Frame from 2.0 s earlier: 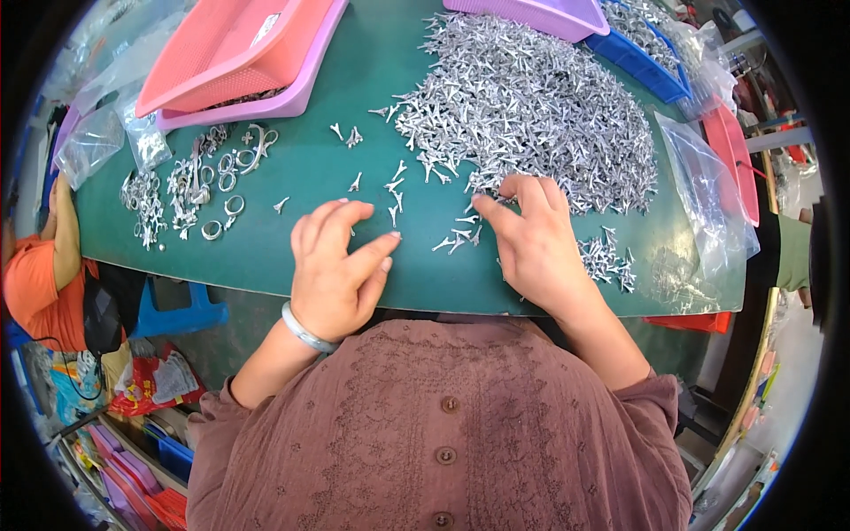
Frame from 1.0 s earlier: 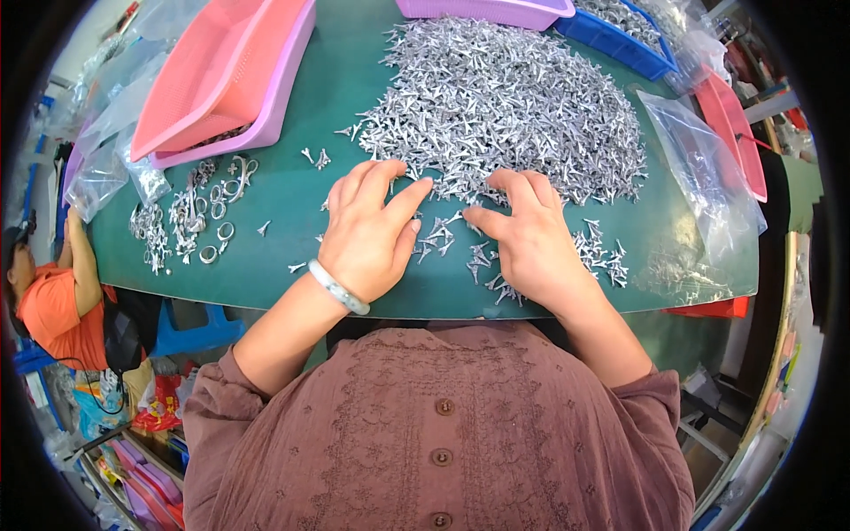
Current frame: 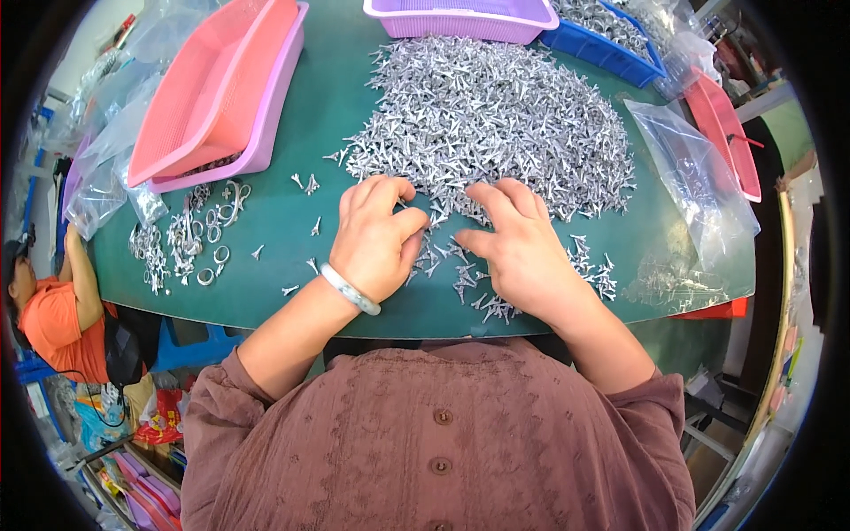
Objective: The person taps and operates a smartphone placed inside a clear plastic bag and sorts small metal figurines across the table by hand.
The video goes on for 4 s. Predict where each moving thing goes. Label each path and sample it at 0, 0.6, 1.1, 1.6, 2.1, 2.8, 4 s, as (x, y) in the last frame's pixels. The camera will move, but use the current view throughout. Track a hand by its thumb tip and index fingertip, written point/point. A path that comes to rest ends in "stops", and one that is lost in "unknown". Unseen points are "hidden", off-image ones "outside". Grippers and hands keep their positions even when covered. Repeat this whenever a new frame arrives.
small bunch of silver tower figurines: (462, 269) (482, 271) (488, 268) (503, 272) (523, 275) (535, 272) (546, 268)
left hand: (413, 230)/(422, 217) (417, 231)/(434, 223) (428, 223)/(464, 202) (450, 231)/(495, 209) (479, 246)/(520, 233) (501, 245)/(530, 237) (516, 233)/(546, 220)
right hand: (491, 247)/(462, 227) (524, 251)/(498, 228) (531, 247)/(509, 223) (557, 249)/(536, 225) (571, 252)/(553, 227) (579, 246)/(564, 224) (594, 248)/(576, 226)

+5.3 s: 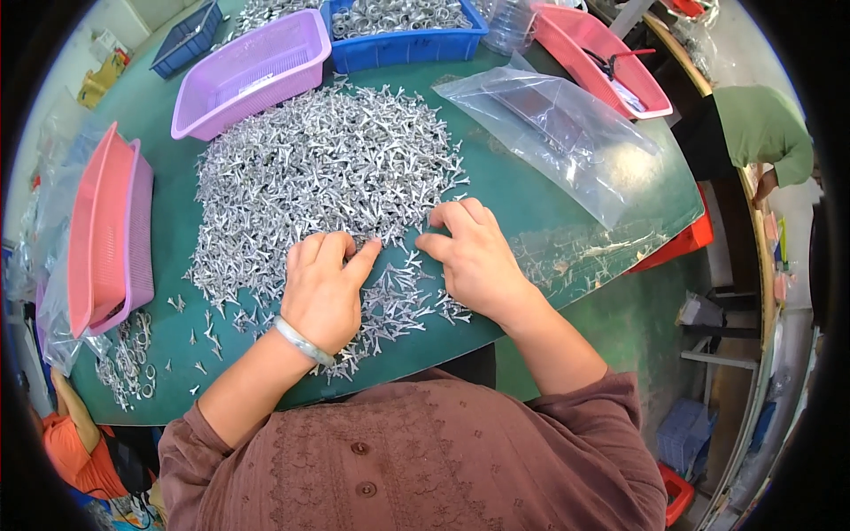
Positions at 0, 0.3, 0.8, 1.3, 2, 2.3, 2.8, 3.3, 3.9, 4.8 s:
left hand: (346, 277)/(374, 246) (348, 277)/(374, 250) (347, 280)/(374, 252) (351, 280)/(377, 256) (350, 288)/(381, 269) (345, 283)/(377, 256) (358, 291)/(395, 270) (359, 283)/(390, 258) (359, 278)/(390, 250) (343, 284)/(369, 267)

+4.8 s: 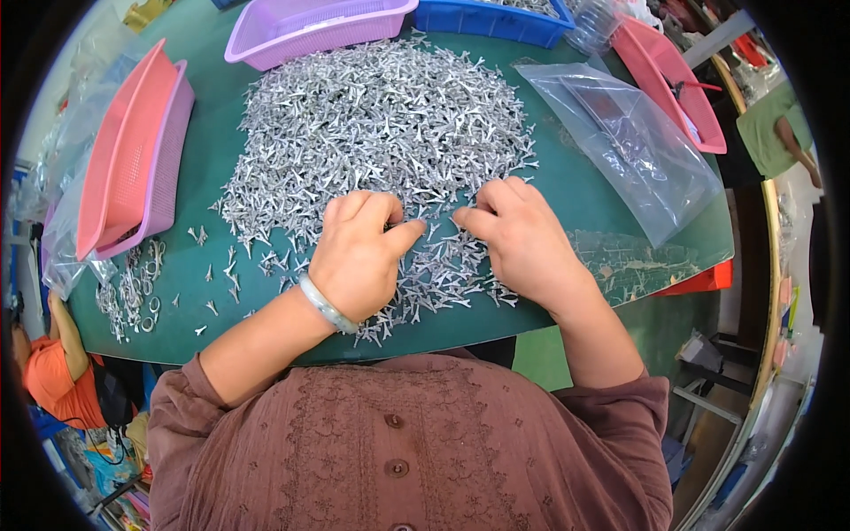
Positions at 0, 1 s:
right hand: (489, 231)/(474, 225) (470, 229)/(460, 226)

